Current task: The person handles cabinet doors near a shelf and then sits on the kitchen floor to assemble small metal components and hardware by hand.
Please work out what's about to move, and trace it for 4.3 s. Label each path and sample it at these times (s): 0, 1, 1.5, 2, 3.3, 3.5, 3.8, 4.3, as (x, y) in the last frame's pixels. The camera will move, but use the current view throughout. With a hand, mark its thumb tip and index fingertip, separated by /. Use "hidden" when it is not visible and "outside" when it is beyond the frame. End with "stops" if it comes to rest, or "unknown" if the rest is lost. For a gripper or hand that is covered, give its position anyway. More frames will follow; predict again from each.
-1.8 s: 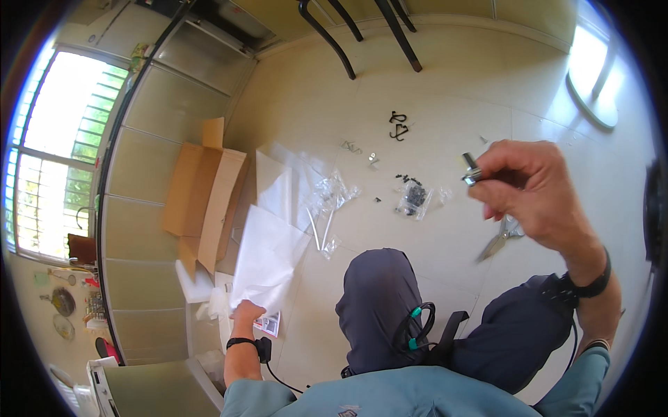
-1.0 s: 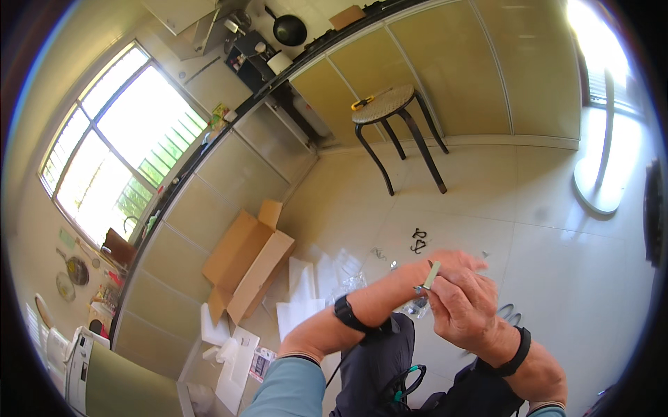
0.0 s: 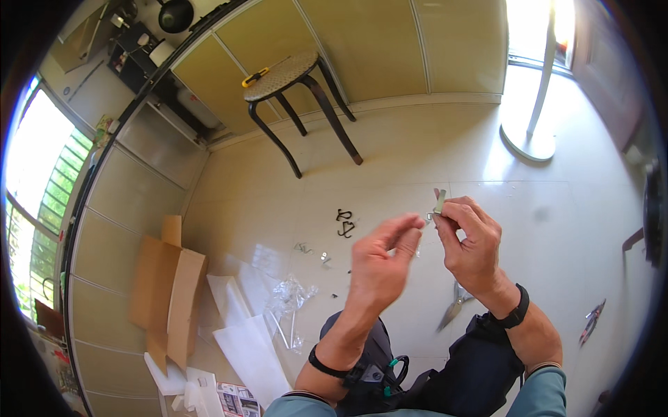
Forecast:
silver metal bracket: (438, 203) (447, 208) (461, 209) (462, 215) (502, 232) (490, 235) (482, 236) (475, 241)
left hand: (417, 233)/(417, 217) (428, 231)/(424, 222) (443, 236)/(440, 228) (447, 234)/(449, 226) (329, 258)/(329, 256) (334, 261)/(334, 261) (315, 257)/(315, 255) (312, 253)/(314, 253)
right hand: (443, 219)/(444, 213) (446, 226)/(448, 220) (459, 225)/(460, 223) (465, 228)/(461, 219) (503, 242)/(500, 237) (490, 246)/(488, 241) (482, 247)/(480, 241) (475, 253)/(474, 251)

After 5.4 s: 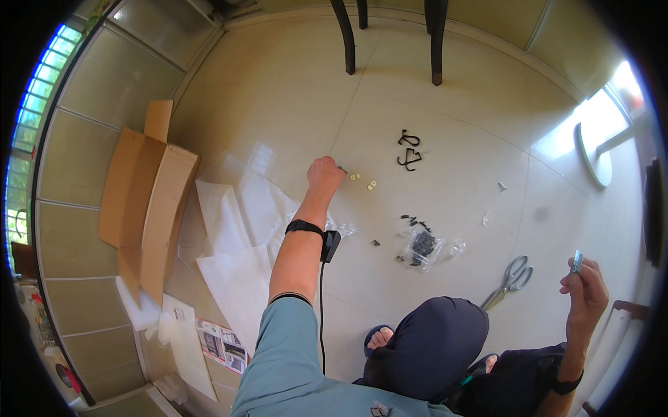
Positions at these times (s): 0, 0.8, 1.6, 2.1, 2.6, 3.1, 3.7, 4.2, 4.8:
silver metal bracket: (576, 262) (582, 269) (529, 246) (430, 279) (378, 290) (366, 311) (364, 313) (367, 295) (363, 298)
bunch of silver screws: (340, 170) (334, 185) (421, 228) (393, 263) (370, 289) (356, 309) (354, 311) (360, 297) (362, 300)
small brass washers: (372, 185) (372, 185) (372, 185) (372, 185) (372, 185) (371, 175) (357, 178) hidden hidden
left hand: (336, 170)/(331, 169) (336, 181)/(334, 179) (408, 206)/(419, 203) (409, 228)/(427, 234) (371, 272)/(381, 275) (358, 295)/(369, 297) (355, 299)/(367, 301) (356, 282)/(366, 281) (359, 280)/(369, 279)
right hand: (576, 273)/(573, 267) (581, 281)/(579, 275) (534, 260)/(533, 256) (421, 262)/(418, 259) (393, 207)/(386, 200) (380, 182)/(379, 180) (364, 179)/(363, 176) (385, 199)/(384, 196) (373, 292)/(372, 287)

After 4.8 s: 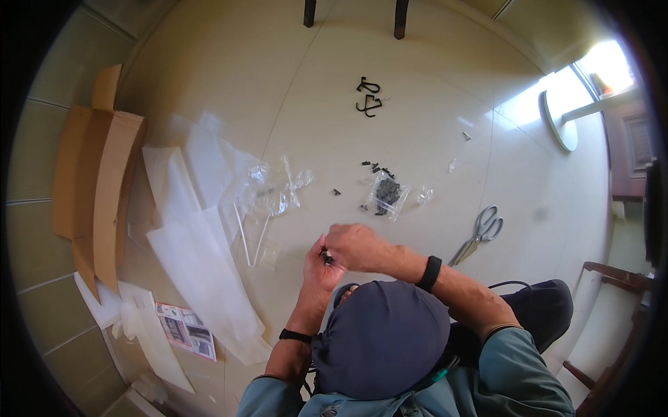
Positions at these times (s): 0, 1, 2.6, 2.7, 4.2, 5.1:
silver metal bracket: (327, 256) (334, 256) (337, 255) (337, 255) (354, 243) hidden
bunch of silver screws: (327, 257) (330, 256) (334, 255) (334, 255) (353, 244) hidden
small plastic bag of black parts: (387, 193) (387, 193) (390, 196) (390, 196) (383, 201) (382, 213)
bunch of black screws: (376, 168) (397, 177) stops
left hand: (321, 236)/(331, 235) (322, 240)/(332, 242) (327, 237)/(335, 241) (327, 237)/(336, 241) (362, 220)/(363, 224) (371, 222)/(374, 224)
right hand: (338, 247)/(337, 242) (409, 172)/(403, 171) (392, 217)/(393, 213) (393, 216)/(393, 213) (392, 214)/(394, 216) (392, 221)/(396, 229)

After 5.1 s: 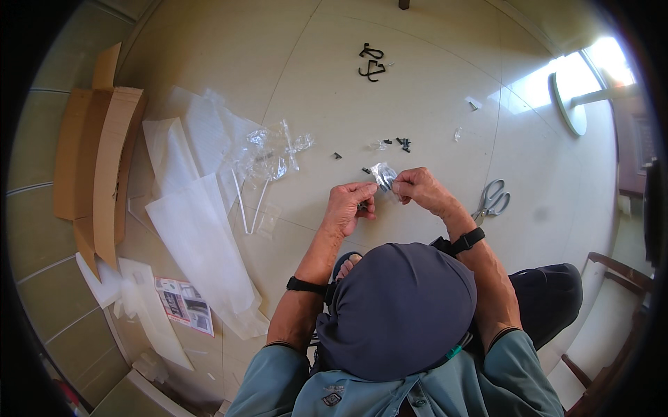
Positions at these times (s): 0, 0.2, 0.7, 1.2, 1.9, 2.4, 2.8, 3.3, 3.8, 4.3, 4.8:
small plastic bag of black parts: (384, 178) (385, 178) (383, 180) (376, 185) (376, 184) (387, 178) (378, 179) (373, 185) (367, 184) (328, 189) (329, 189)
small black screw: (366, 170) (366, 170) (366, 170) (366, 170) (366, 170) (366, 170) (366, 170) (366, 170) (366, 170) (366, 170) (339, 174)
left hand: (373, 186)/(376, 189) (375, 186)/(376, 188) (372, 188)/(374, 190) (372, 187)/(369, 193) (368, 188)/(367, 192) (379, 204)/(378, 209) (383, 193)/(379, 202) (373, 198)/(361, 197) (359, 202)/(356, 207) (321, 196)/(319, 207) (322, 195)/(320, 207)
right hand: (395, 187)/(399, 195) (395, 187)/(400, 195) (394, 189)/(400, 197) (393, 186)/(395, 192) (391, 182)/(387, 174) (398, 179)/(400, 176) (391, 181)/(393, 180) (386, 192)/(388, 188) (380, 188)/(384, 184) (362, 180)/(362, 173) (371, 183)/(367, 177)

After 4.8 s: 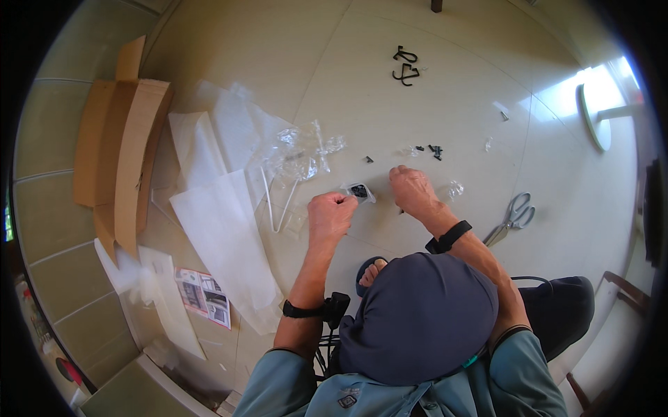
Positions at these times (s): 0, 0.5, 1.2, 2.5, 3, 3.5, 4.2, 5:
small plastic bag of black parts: (359, 192) (356, 190) (356, 190) (366, 189) (369, 188) (370, 190) (374, 187) (362, 190)
bunch of black screws: (435, 151) (435, 151) (435, 151) (435, 151) (437, 150) (418, 148) (419, 157) hidden
small black screw: (372, 184) (357, 186) hidden hidden hidden hidden hidden hidden
left hand: (352, 198)/(349, 210) (357, 195)/(355, 209) (349, 198)/(347, 214) (366, 197)/(366, 210) (363, 195)/(362, 208) (364, 198)/(362, 209) (367, 195)/(366, 206) (371, 191)/(371, 206)
right hand: (400, 188)/(397, 181) (367, 188)/(368, 188) (418, 216)/(412, 200) (381, 198)/(384, 198) (438, 160)/(439, 146) (421, 152)/(421, 145) (423, 160)/(422, 158) (381, 193)/(376, 192)

